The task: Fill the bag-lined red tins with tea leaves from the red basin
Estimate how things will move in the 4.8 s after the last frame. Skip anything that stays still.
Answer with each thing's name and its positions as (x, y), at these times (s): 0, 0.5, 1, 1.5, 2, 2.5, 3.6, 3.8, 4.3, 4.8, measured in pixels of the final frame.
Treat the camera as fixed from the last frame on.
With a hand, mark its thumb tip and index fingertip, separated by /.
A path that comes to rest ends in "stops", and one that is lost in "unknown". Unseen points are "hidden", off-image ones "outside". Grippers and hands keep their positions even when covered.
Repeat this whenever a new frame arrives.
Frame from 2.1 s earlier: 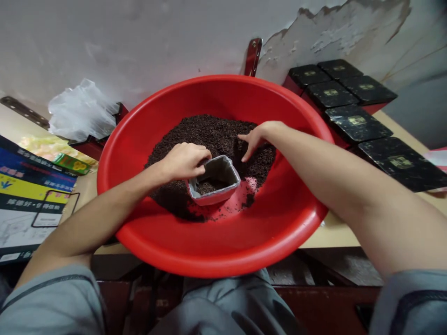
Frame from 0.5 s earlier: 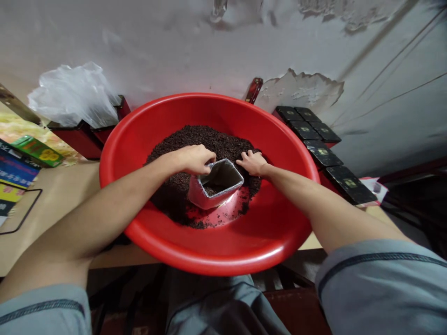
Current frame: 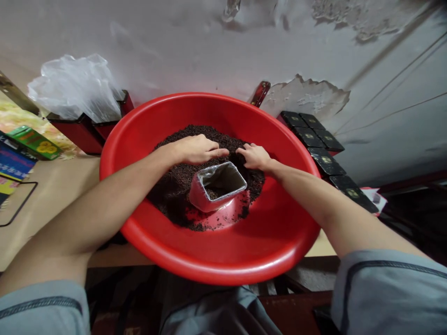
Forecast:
left hand: (227, 153)/(214, 158) (222, 136)/(211, 154) (213, 133)/(203, 150) (213, 141)/(203, 153) (210, 150)/(201, 155) (211, 157)/(203, 153) (226, 165)/(227, 145) (221, 158)/(222, 142) (215, 152)/(212, 143) (208, 148)/(205, 146)
right hand: (245, 162)/(237, 153) (235, 148)/(233, 132) (224, 183)/(216, 163) (223, 192)/(214, 179) (217, 180)/(216, 179) (222, 148)/(211, 140) unknown

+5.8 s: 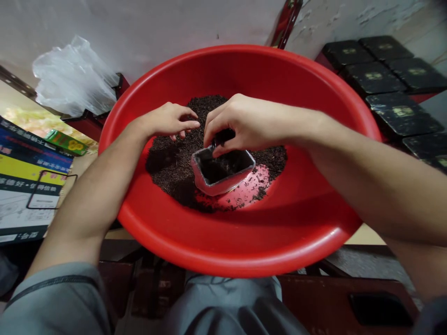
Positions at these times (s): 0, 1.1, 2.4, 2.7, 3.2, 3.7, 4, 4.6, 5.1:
left hand: (200, 127)/(198, 123) (203, 123)/(202, 115) (206, 131)/(205, 123) (203, 130)/(204, 122) (194, 130)/(197, 121) (189, 127)/(191, 123) (188, 128)/(190, 123) (192, 132)/(194, 127) (192, 134)/(195, 127)
right hand: (207, 152)/(204, 147) (238, 148)/(239, 132) (234, 137)/(234, 130) (233, 136)/(235, 130) (233, 137)/(234, 123) (221, 114)/(222, 107) (206, 158)/(201, 145) (214, 175)/(199, 163) (216, 170)/(200, 170)

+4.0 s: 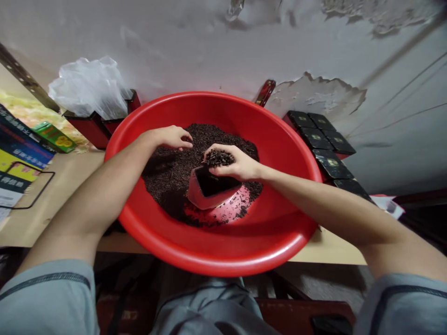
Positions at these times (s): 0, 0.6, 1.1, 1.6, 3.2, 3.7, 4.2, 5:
left hand: (191, 147)/(192, 142) (195, 151)/(195, 146) (194, 152)/(195, 146) (194, 153)/(195, 147) (199, 163)/(200, 149) (193, 160)/(192, 148) (191, 157)/(192, 148) (202, 154)/(202, 155)
right hand: (211, 173)/(207, 162) (210, 189)/(200, 177) (214, 184)/(201, 182) (210, 178)/(203, 175) unknown

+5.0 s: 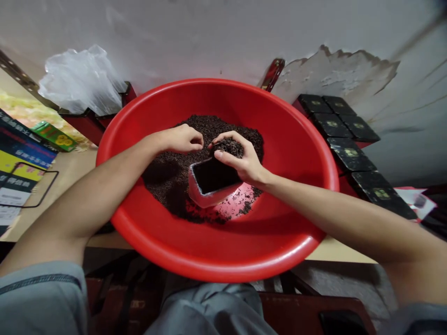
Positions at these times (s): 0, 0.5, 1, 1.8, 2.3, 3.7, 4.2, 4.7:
bag-lined red tin: (215, 181) (215, 181) (215, 181) (210, 166) (217, 179) (217, 182) (224, 188) (221, 183)
left hand: (200, 148)/(201, 149) (200, 150)/(202, 151) (212, 158)/(205, 161) (198, 162)/(204, 151) (204, 166)/(203, 171) (205, 165)/(205, 174) (210, 169)/(211, 179) (208, 165)/(208, 174)
right hand: (214, 155)/(216, 145) (209, 167)/(211, 151) (224, 143)/(223, 140) (229, 150)/(231, 135) stops

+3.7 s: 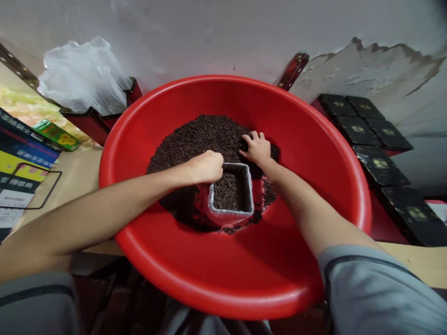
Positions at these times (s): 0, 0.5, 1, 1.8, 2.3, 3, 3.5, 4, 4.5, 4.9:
bag-lined red tin: (228, 194) (236, 201) (233, 196) (230, 183) (225, 187) (227, 190) stops
left hand: (216, 175)/(215, 183) (221, 180)/(221, 189) (219, 175)/(219, 184) (214, 172)/(216, 179) (218, 161)/(220, 163) (219, 171)/(232, 164) (232, 186)/(233, 185) (235, 187)/(237, 189) (231, 184)/(231, 188) (224, 147)/(229, 150)
right hand: (239, 151)/(242, 139) (240, 151)/(242, 139) (240, 151)/(243, 138) (242, 123)/(245, 116) (238, 148)/(244, 142) (229, 163)/(235, 153) (260, 126)/(249, 132) (234, 162)/(239, 147) (236, 160)/(238, 151) (240, 156)/(241, 151)

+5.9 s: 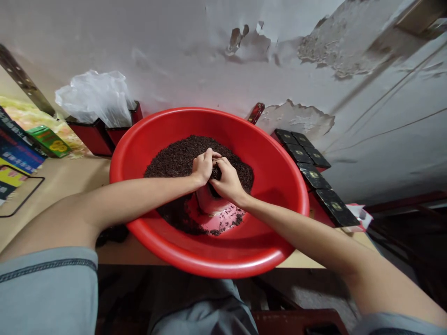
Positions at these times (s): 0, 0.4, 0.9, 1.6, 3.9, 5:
left hand: (210, 148)/(221, 158) (215, 150)/(220, 157) (242, 180)/(233, 161) (241, 176)/(232, 158) (225, 153)/(220, 145) (221, 188)/(210, 155)
right hand: (211, 177)/(206, 168) (213, 182)/(206, 169) (227, 144)/(228, 153) (234, 173)/(236, 171) (234, 169)/(232, 167) (222, 181)/(220, 160)

